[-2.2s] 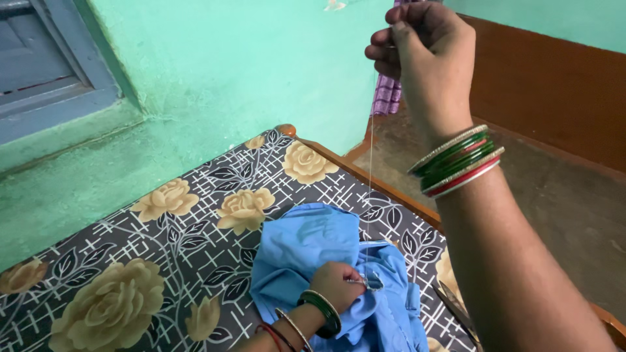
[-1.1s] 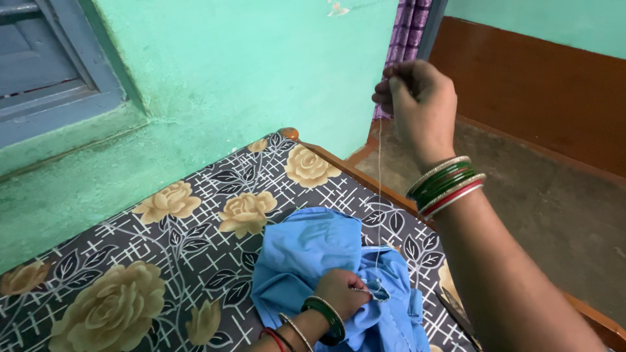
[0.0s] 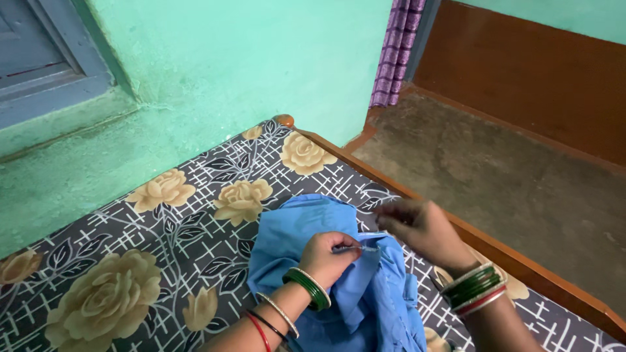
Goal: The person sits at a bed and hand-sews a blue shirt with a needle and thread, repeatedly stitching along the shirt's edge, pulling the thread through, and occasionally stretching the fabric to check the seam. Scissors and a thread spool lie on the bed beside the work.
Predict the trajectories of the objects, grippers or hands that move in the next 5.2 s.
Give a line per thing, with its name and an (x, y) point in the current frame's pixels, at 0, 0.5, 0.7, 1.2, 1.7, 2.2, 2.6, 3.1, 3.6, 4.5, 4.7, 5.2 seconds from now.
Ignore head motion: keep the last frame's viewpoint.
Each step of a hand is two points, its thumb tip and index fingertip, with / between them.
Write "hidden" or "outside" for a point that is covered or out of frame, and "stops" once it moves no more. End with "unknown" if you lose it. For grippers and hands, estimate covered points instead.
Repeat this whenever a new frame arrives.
needle with white thread: (377, 219) (370, 256) (374, 245) (370, 255) (373, 246) (378, 268) (380, 272) (379, 273) (379, 273) (379, 265) (397, 270) (377, 265)
left hand: (360, 252)/(359, 249) (365, 259)/(366, 256) (363, 256)/(362, 254) (363, 256)/(365, 251) (367, 260)/(365, 256) (367, 262)/(370, 258) (367, 264)/(369, 260) (368, 265)/(369, 259) (372, 269)/(369, 263) (374, 269)/(372, 267) (366, 259)/(364, 256) (371, 265)/(372, 263)
right hand: (383, 223)/(375, 212) (377, 262)/(373, 256) (384, 245)/(382, 240) (374, 270)/(368, 247) (377, 250)/(375, 239) (386, 272)/(380, 269) (386, 281)/(386, 276) (384, 284)/(384, 279) (384, 282)/(385, 279) (383, 273)/(386, 262) (400, 274)/(405, 268) (378, 275)/(384, 265)

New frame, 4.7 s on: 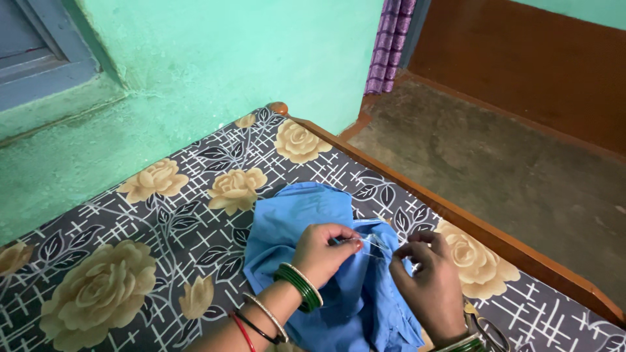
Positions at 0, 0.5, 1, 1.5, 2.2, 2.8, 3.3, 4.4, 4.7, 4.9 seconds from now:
needle with white thread: (391, 254) (371, 250) (393, 251) (370, 232) (407, 256) hidden hidden (358, 227) stops
left hand: (360, 244)/(359, 241) (365, 250)/(366, 248) (364, 246)/(363, 244) (370, 254)/(366, 248) (324, 225)/(323, 223) (315, 223)/(314, 222) (332, 225)/(332, 223) (361, 242)/(359, 240) stops
right hand: (393, 258)/(399, 252) (372, 259)/(378, 250) (404, 251)/(396, 253) (374, 230)/(372, 231) (409, 266)/(403, 266) (404, 342)/(408, 341) (373, 276)/(369, 253) (362, 233)/(363, 228) (361, 227)/(361, 224) (361, 231)/(358, 225)

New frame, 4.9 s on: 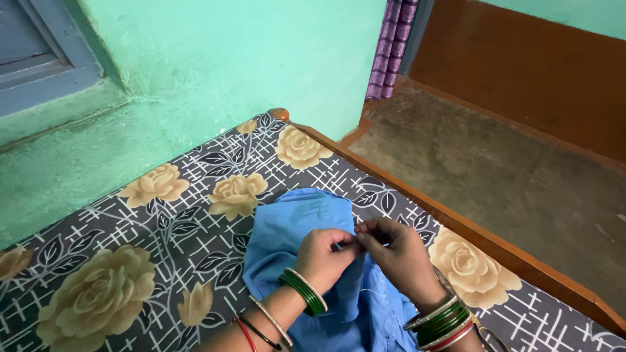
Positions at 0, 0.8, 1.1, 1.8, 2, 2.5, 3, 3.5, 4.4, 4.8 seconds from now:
needle with white thread: (357, 233) (416, 193) (469, 202) (355, 247) (345, 250) (360, 245) (361, 247) (407, 236) (463, 213) (472, 218)
left hand: (362, 245)/(360, 245) (365, 249)/(358, 248) (355, 241)/(347, 241) (345, 233)/(339, 235) (349, 236)/(346, 236) (352, 239)/(348, 237) (354, 241)/(349, 239) (357, 243)/(352, 239) (359, 256)/(355, 249) (354, 251)/(350, 246)
right hand: (362, 237)/(359, 231) (426, 197)/(420, 193) (482, 205)/(477, 200) (358, 254)/(370, 243) (344, 259)/(359, 254) (363, 249)/(362, 253) (364, 253)/(364, 252) (417, 243)/(411, 238) (479, 218)/(470, 216) (489, 223)/(481, 222)

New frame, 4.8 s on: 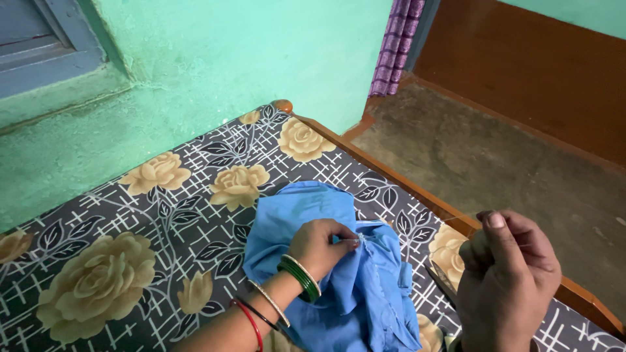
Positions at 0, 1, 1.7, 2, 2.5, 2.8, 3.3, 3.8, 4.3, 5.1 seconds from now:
blue shirt: (335, 270) (336, 271) (356, 266) (338, 273) stops
needle with white thread: (479, 215) (382, 239) (445, 189) (412, 240) (402, 239) (404, 238) (406, 238) (400, 244) (395, 249) (373, 255)
left hand: (357, 245)/(353, 240) (358, 249)/(354, 241) (331, 198)/(329, 193) (321, 231)/(320, 228) (363, 264)/(346, 250) (361, 264)/(348, 254) (353, 241)/(348, 242) (365, 246)/(364, 239) (365, 250)/(361, 248) (364, 255)/(367, 252)
right hand: (497, 220)/(488, 219) (388, 245)/(386, 240) (449, 193)/(446, 193) (414, 244)/(410, 243) (406, 242)/(400, 243) (406, 241)/(400, 243) (409, 240)/(404, 243) (403, 247)/(397, 247) (400, 253)/(394, 253) (376, 262)/(377, 256)

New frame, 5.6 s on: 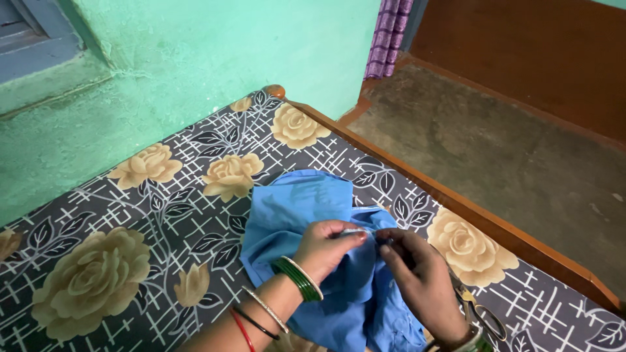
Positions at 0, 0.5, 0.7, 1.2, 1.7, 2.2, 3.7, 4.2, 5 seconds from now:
needle with white thread: (378, 242) (379, 243) (380, 245) (388, 228) (388, 215) (387, 210) (379, 235) (380, 234) (410, 214)
left hand: (362, 237)/(365, 232) (365, 236)/(368, 236) (366, 240)/(368, 239) (363, 236)/(365, 230) (365, 215)/(365, 213) (367, 205)/(361, 207) (371, 223)/(374, 222) (372, 225)/(374, 223) (377, 229)/(379, 227)
right hand: (387, 253)/(383, 241) (385, 263)/(384, 246) (385, 257)/(384, 245) (396, 241)/(388, 233) (396, 222)/(388, 216) (394, 217)/(389, 210) (382, 243)/(383, 241) (383, 243)/(383, 240) (415, 218)/(410, 214)

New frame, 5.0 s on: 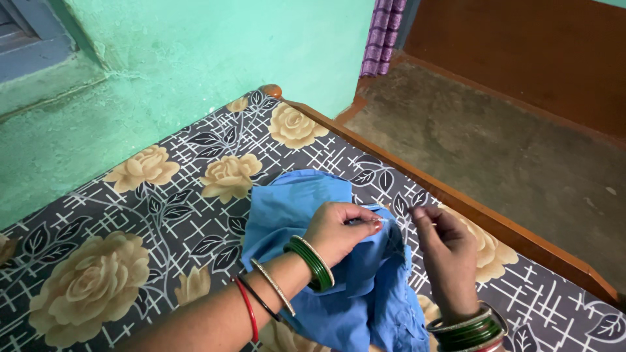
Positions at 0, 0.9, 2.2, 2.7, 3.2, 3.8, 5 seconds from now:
needle with white thread: (412, 210) (397, 221) (407, 266) (391, 210) (379, 164) (401, 41) outside
left hand: (379, 226)/(381, 223) (375, 222)/(371, 222) (351, 199)/(349, 195) (361, 209)/(360, 207) (371, 219)/(366, 215) (384, 233)/(369, 232) (371, 230)/(357, 232)
right hand: (417, 213)/(412, 210) (405, 226)/(406, 224) (405, 269)/(411, 267) (398, 220)/(400, 200) (383, 164)/(378, 161) (406, 47)/(401, 58) outside/(423, 1)

